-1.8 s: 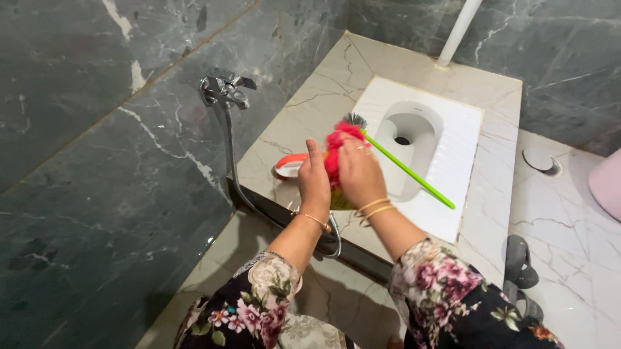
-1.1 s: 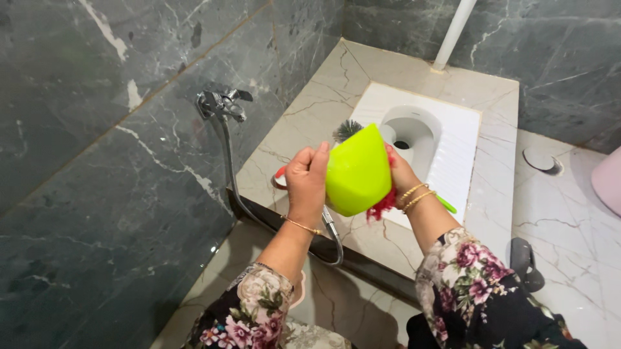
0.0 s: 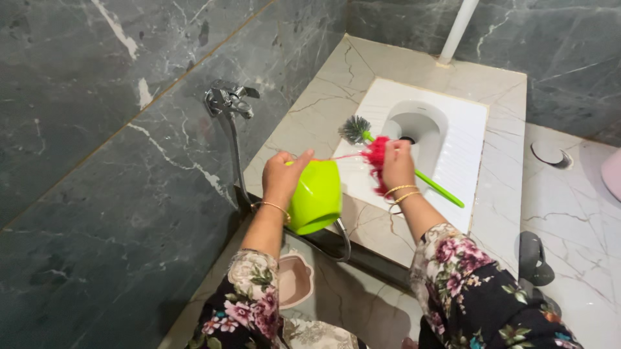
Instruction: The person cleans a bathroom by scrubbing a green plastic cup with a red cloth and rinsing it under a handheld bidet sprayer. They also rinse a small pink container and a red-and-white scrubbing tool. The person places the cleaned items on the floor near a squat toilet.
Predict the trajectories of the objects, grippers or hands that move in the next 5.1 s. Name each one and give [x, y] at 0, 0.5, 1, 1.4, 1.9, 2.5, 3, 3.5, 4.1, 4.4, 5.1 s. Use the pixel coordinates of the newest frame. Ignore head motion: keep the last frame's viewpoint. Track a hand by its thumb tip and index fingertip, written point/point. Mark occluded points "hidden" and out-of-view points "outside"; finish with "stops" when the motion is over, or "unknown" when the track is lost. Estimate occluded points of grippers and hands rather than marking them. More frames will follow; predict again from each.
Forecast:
green plastic cup: [314, 196] [260, 191] [261, 200] [267, 175] [267, 170] [248, 177] [266, 209] [272, 164] [261, 169] [258, 169] [268, 174]
red scrubbing cloth: [377, 161] [389, 232] [388, 224] hidden hidden hidden hidden hidden hidden hidden hidden
red-and-white scrub brush: [291, 173] [291, 173] [291, 173] [291, 173] [291, 173] [291, 173] [291, 173] [305, 168] [253, 138] [249, 138] [263, 130]
chrome faucet lever: [234, 91] [234, 91] [234, 91] [236, 96] [236, 90] [224, 84] stops
left hand: [310, 152]/[292, 173] [244, 166]/[242, 186] [245, 183]/[247, 191] [247, 170]/[256, 172] [248, 166]/[255, 166] [241, 175]/[243, 175] [252, 190]/[259, 194] [262, 163]/[265, 163] [270, 171]/[273, 164] [270, 175]/[272, 166] [269, 181]/[269, 172]
right hand: [389, 143]/[393, 146] [372, 224]/[378, 218] [306, 200]/[326, 191] [245, 103]/[248, 89] [249, 97]/[251, 94] [272, 128]/[274, 129] [247, 137]/[242, 142] [313, 171]/[315, 162] [266, 156]/[273, 127] [262, 162]/[270, 124] [263, 155]/[276, 123]

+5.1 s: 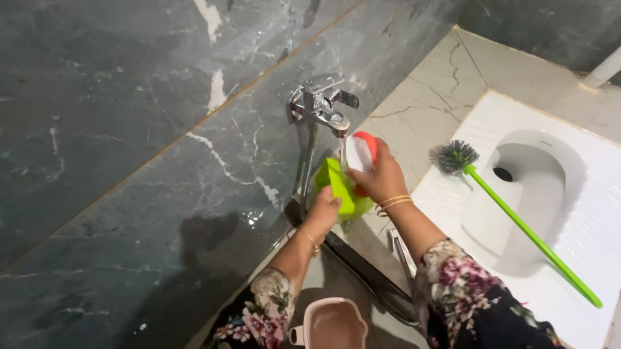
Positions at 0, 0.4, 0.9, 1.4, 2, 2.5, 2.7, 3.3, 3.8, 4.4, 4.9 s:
green plastic cup: [340, 189] [326, 188] [334, 195] [337, 188] [336, 193] [342, 209] [341, 210] [331, 196] [343, 192] [320, 183] [336, 190]
red-and-white scrub brush: [361, 157] [350, 170] [374, 169] [374, 165] [360, 159] [344, 170] [342, 176] [384, 182] [379, 172] [344, 165] [362, 155]
left hand: [339, 198]/[341, 187] [338, 195]/[335, 178] [344, 177]/[351, 176] [341, 194]/[341, 186] [340, 205]/[342, 193] [341, 202]/[343, 193] [337, 198]/[342, 188] [335, 190]/[330, 186] [346, 180]/[344, 190] [342, 201]/[335, 182] [341, 206]/[331, 186]
right hand: [345, 176]/[370, 138] [346, 191]/[369, 150] [366, 182]/[388, 155] [361, 178]/[385, 147] [345, 175]/[368, 139] [341, 191]/[353, 145] [337, 193]/[351, 148] [372, 192]/[393, 168] [375, 183]/[393, 158] [337, 190]/[356, 146] [349, 173]/[372, 134]

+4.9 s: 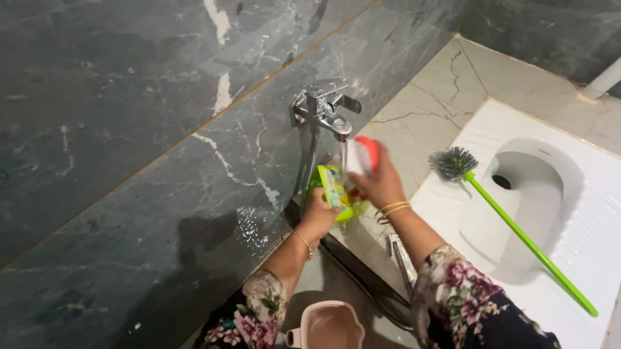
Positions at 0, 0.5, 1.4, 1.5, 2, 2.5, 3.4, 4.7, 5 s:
green plastic cup: [335, 194] [328, 199] [331, 190] [334, 192] [345, 204] [341, 195] [324, 204] [331, 206] [335, 208]
red-and-white scrub brush: [362, 160] [381, 191] [361, 168] [364, 168] [349, 164] [387, 186] [348, 189] [346, 200] [355, 202]
left hand: [339, 210]/[330, 190] [343, 204]/[327, 188] [326, 192]/[330, 188] [324, 189]/[326, 189] [324, 192]/[332, 195] [324, 187]/[328, 186] [294, 198]/[300, 204] [301, 199]/[303, 207] [304, 197]/[304, 202]
right hand: [348, 177]/[372, 139] [374, 190]/[381, 182] [354, 183]/[378, 149] [349, 186]/[371, 151] [345, 182]/[361, 146] [382, 183]/[398, 166] [353, 208]/[351, 174] [367, 206]/[335, 199] [352, 221]/[355, 182]

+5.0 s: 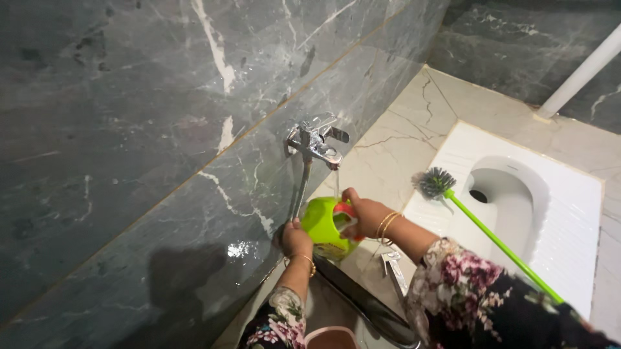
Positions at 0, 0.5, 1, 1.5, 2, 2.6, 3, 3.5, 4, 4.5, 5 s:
green plastic cup: [328, 227] [329, 227] [328, 221] [335, 221] [329, 219] [332, 215] [333, 208] [334, 204] [330, 211] [332, 219] [343, 220]
red-and-white scrub brush: [345, 219] [343, 217] [351, 213] [346, 218] [340, 211] [348, 214] [355, 220] [348, 210] [352, 209] [368, 209] [406, 206]
left hand: [297, 219]/[298, 224] [299, 223]/[299, 229] [303, 219]/[304, 225] [323, 205]/[311, 207] [328, 207]/[310, 201] [334, 212]/[309, 202] [340, 220]/[306, 199] [337, 204]/[301, 198] [338, 208]/[304, 203] [325, 206]/[308, 208] [356, 231]/[343, 220]
right hand: [344, 238]/[344, 200] [351, 233]/[340, 203] [340, 203]/[354, 208] [367, 230]/[349, 216] [338, 228]/[348, 209] [361, 228]/[355, 209] [354, 209]/[355, 222] [360, 223]/[352, 201] [347, 201]/[353, 211] [395, 228]/[376, 205] [420, 212]/[423, 206]

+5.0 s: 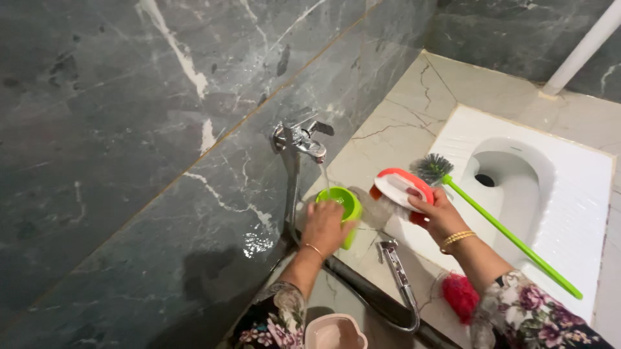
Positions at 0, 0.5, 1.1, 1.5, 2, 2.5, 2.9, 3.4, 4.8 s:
green plastic cup: [339, 213] [349, 198] [326, 227] [312, 217] [322, 216] [317, 204] [320, 196] [320, 213] [324, 215]
red-and-white scrub brush: [401, 194] [411, 183] [374, 206] [352, 213] [357, 200] [360, 209] [374, 207] [341, 204] [345, 189]
left hand: [352, 223]/[338, 213] [315, 191]/[324, 188] [294, 218]/[304, 218] [273, 204]/[278, 209] [282, 202]/[288, 206] [278, 198]/[288, 196] [280, 196]/[286, 195] [298, 196]/[311, 198] [289, 207]/[296, 208]
right hand: [415, 200]/[418, 193] [424, 184]/[415, 181] [386, 212]/[386, 204] [364, 219]/[365, 210] [372, 202]/[376, 196] [364, 212]/[366, 208] [386, 203]/[372, 208] [337, 220]/[347, 191] [339, 210]/[356, 167]

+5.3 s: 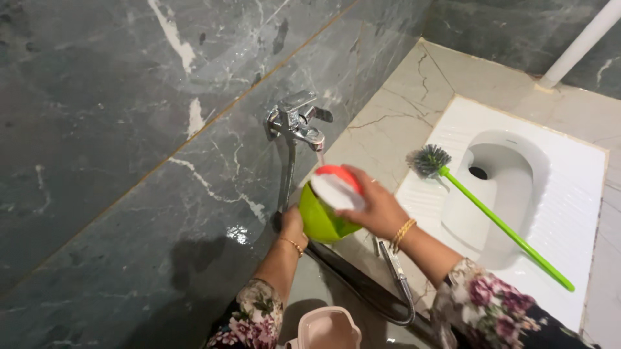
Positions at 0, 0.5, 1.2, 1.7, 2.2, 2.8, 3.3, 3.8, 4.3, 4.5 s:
green plastic cup: [325, 211] [354, 214] [349, 173] [342, 178] [328, 187] [325, 190] [314, 186] [330, 190] [335, 189] [325, 197]
red-and-white scrub brush: [338, 190] [447, 147] [426, 192] [413, 204] [406, 202] [370, 217] [379, 221] stops
chrome faucet lever: [300, 101] [300, 101] [300, 101] [300, 101] [300, 101] [300, 101] [300, 101] [300, 101] [308, 116] [298, 116]
left hand: [295, 204]/[304, 203] [320, 207]/[332, 201] [331, 167]/[324, 165] [327, 173]/[320, 163] [293, 187]/[305, 180] [282, 185]/[298, 178] [291, 184]/[298, 186] [339, 187]/[331, 175] [325, 204]/[330, 184] [312, 208]/[312, 185]
right hand: [340, 211]/[353, 164] [438, 154]/[467, 128] [420, 197]/[438, 178] [408, 212]/[425, 187] [403, 202]/[417, 185] [377, 220]/[376, 192] [316, 172]/[319, 179] [360, 159]/[366, 155] [324, 146]/[314, 113] [325, 140]/[312, 115]

